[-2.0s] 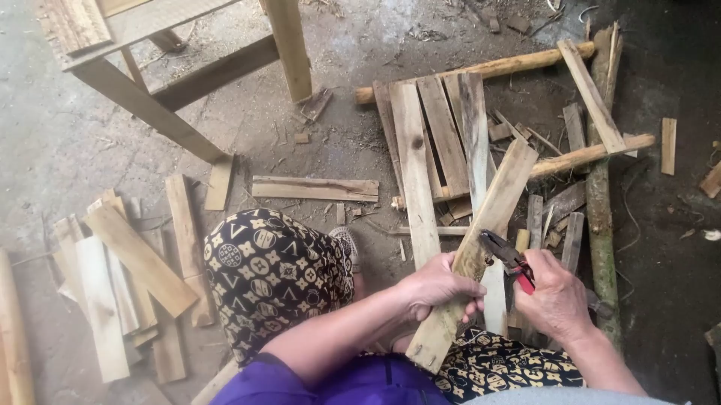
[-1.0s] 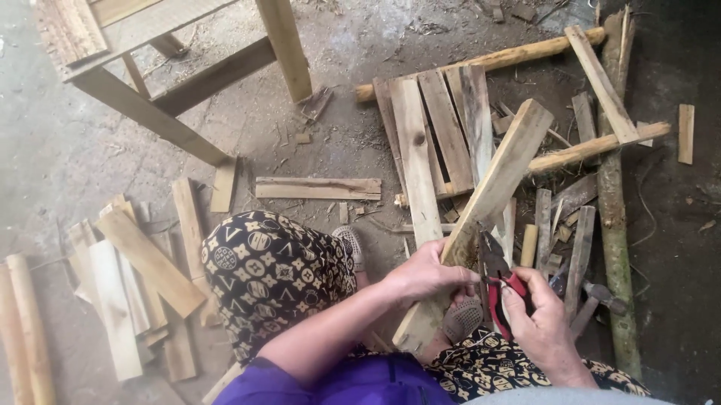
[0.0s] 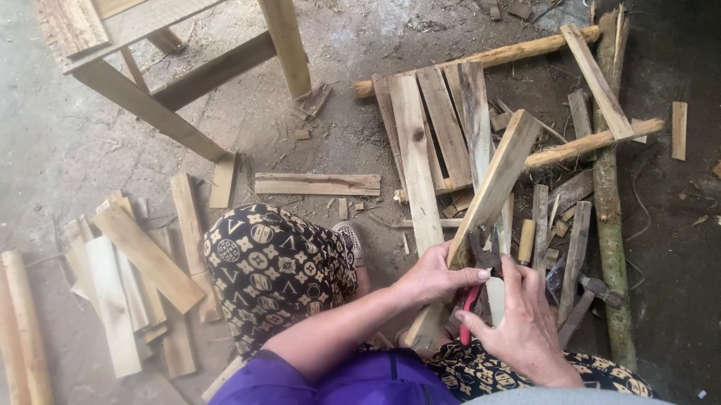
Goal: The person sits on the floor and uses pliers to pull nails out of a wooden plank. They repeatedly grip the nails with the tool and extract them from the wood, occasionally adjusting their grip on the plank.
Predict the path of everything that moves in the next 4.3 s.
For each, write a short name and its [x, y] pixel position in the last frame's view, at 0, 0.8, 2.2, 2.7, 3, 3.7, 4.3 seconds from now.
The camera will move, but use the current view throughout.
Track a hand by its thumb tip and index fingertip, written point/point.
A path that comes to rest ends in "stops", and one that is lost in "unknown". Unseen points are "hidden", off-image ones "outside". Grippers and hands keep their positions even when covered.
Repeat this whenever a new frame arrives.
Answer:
light wooden plank with nails: [473, 233] [467, 232] [476, 254] [477, 256] [479, 257] [463, 232] [468, 237]
red-handled pliers: [487, 273] [497, 271] [536, 260] [535, 270] [530, 275] [499, 262] [493, 282]
left hand: [484, 279]/[481, 263] [480, 268]/[480, 254] [466, 305]/[480, 271] [466, 303]/[476, 276] [459, 295]/[477, 270] [461, 271]/[464, 257] [475, 277]/[467, 274]
right hand: [461, 318]/[506, 254] [487, 290]/[507, 241] [572, 265]/[558, 248] [555, 274]/[544, 271] [526, 285]/[525, 287] [506, 277]/[501, 253] [492, 301]/[502, 276]

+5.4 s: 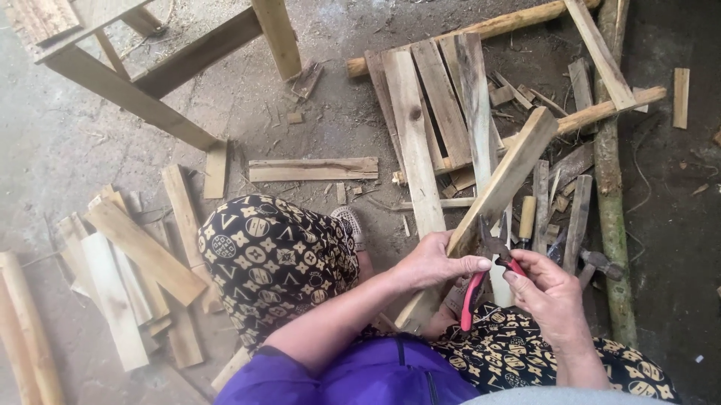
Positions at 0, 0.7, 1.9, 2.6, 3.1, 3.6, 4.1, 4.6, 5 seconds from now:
light wooden plank with nails: [475, 220] [474, 226] [475, 236] [471, 239] [477, 243] [478, 247] [474, 229] [470, 226] [467, 230]
red-handled pliers: [493, 260] [489, 254] [498, 249] [494, 254] [497, 262] [494, 273] [513, 268] [493, 264] [481, 260]
left hand: [484, 268]/[476, 260] [475, 262]/[469, 264] [480, 281]/[472, 262] [470, 277]/[472, 263] [472, 284]/[475, 277] [459, 286]/[466, 282] [461, 273]/[464, 265] [473, 269]/[468, 253] [471, 283]/[468, 262]
right hand: [509, 280]/[512, 253] [497, 267]/[501, 239] [499, 265]/[502, 248] [487, 260]/[489, 254] [486, 274]/[487, 272] [480, 287]/[480, 286] [488, 271]/[492, 270] [495, 278]/[499, 254] [475, 275]/[486, 254]

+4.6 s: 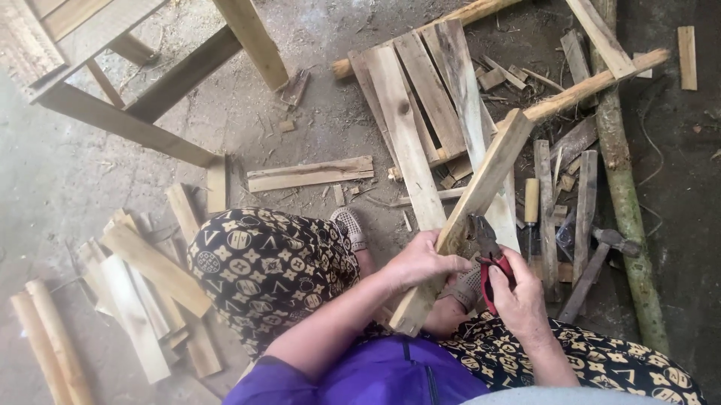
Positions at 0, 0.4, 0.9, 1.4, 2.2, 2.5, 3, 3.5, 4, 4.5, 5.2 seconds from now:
light wooden plank with nails: [462, 223] [461, 226] [461, 222] [473, 221] [466, 235] [465, 234] [471, 235] [473, 238] [467, 246] [459, 249] [458, 222]
left hand: [467, 267]/[463, 250] [469, 281]/[466, 259] [463, 278]/[465, 256] [469, 279]/[466, 264] [468, 257]/[458, 270] [467, 255]/[458, 267] [473, 256]/[456, 274] [477, 272]/[465, 270] [474, 283]/[470, 277] [463, 286]/[458, 283] [454, 269]/[452, 268]
right hand: [494, 274]/[497, 248] [473, 273]/[484, 249] [500, 272]/[505, 242] [512, 275]/[511, 249] [498, 272]/[495, 250] [452, 301]/[498, 239] [482, 288]/[509, 236] [512, 269]/[508, 242] [505, 263]/[509, 259] [485, 274]/[485, 274] [472, 268]/[478, 277]

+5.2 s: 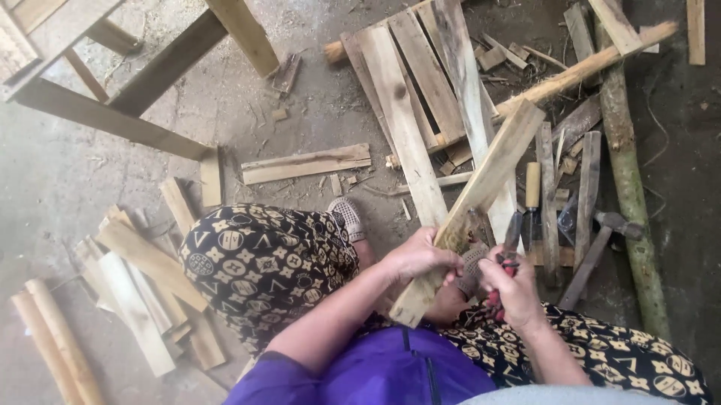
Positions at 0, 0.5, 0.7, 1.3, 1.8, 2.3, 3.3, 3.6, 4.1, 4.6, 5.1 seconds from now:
light wooden plank with nails: [466, 213] [440, 186] [452, 189] [441, 238] [478, 188] [482, 200] [474, 200] [469, 199] [460, 203] [468, 201] [463, 188]
red-handled pliers: [507, 256] [495, 255] [498, 259] [533, 278] [517, 244] [492, 248] [499, 236] [503, 225] [496, 230] [503, 240] [505, 229]
left hand: [462, 261]/[460, 260] [460, 225]/[473, 209] [470, 235]/[480, 220] [416, 233]/[402, 224] [468, 218]/[468, 214] [484, 242]/[480, 221] [478, 237]/[473, 222] [476, 238]/[473, 219] [473, 246]/[462, 224] [468, 250]/[466, 226] [458, 239]/[461, 214]
right hand: [480, 260]/[486, 269] [472, 264]/[473, 258] [461, 275]/[479, 267] [502, 283]/[516, 279] [520, 254]/[513, 229] [498, 264]/[503, 233] [504, 252]/[507, 210] [522, 236]/[519, 214] [504, 244]/[504, 236] [503, 258]/[495, 249] [506, 243]/[496, 221]

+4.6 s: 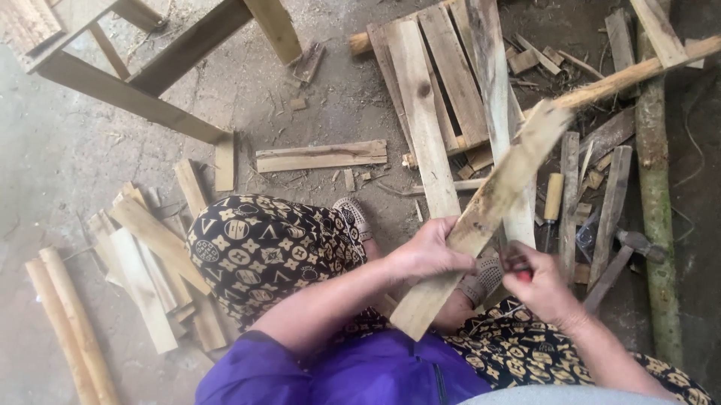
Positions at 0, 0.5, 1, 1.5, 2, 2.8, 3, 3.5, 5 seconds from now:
light wooden plank with nails: [480, 219] [475, 205] [469, 217] [470, 220] [472, 224] [469, 222] [469, 225] [473, 248] [471, 217]
red-handled pliers: [513, 260] [515, 250] [499, 266] [492, 273] [497, 266] [501, 253] [507, 250] [514, 270] [495, 271]
left hand: [477, 269]/[476, 244] [467, 257]/[472, 231] [482, 252]/[478, 233] [479, 252]/[476, 239] [479, 252]/[477, 245] [476, 249]/[473, 243] [477, 258]/[475, 244] [475, 285]/[478, 261] [475, 249]/[467, 236]
right hand: [512, 278]/[504, 268] [516, 265]/[507, 241] [504, 280]/[504, 252] [500, 290]/[499, 253] [491, 293]/[510, 245] [510, 274]/[515, 229] [534, 267]/[530, 244] [526, 277]/[524, 283] [501, 270]/[496, 258]

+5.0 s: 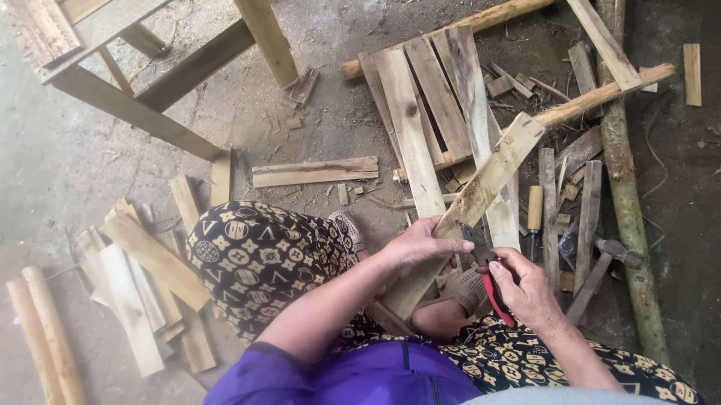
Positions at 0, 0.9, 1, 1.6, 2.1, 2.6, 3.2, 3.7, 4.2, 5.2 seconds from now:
light wooden plank with nails: [463, 216] [469, 222] [467, 222] [474, 226] [478, 226] [465, 238] [478, 232] [485, 229] [469, 230] [468, 231]
red-handled pliers: [488, 268] [486, 272] [484, 272] [485, 270] [490, 272] [479, 265] [474, 267] [481, 275] [481, 258] [494, 249]
left hand: [468, 246]/[460, 235] [472, 250]/[465, 250] [470, 251]/[465, 251] [477, 268]/[474, 253] [483, 264]/[464, 254] [482, 281]/[472, 248] [472, 281]/[477, 250] [479, 268]/[476, 256] [473, 250]/[471, 250] [477, 270]/[471, 249]
right hand: [494, 266]/[488, 255] [493, 272]/[493, 257] [490, 273]/[488, 258] [491, 270]/[488, 259] [489, 273]/[493, 261] [489, 264]/[490, 254] [486, 275]/[487, 257] [498, 278]/[495, 266] [477, 279]/[504, 242] [497, 254]/[509, 241]

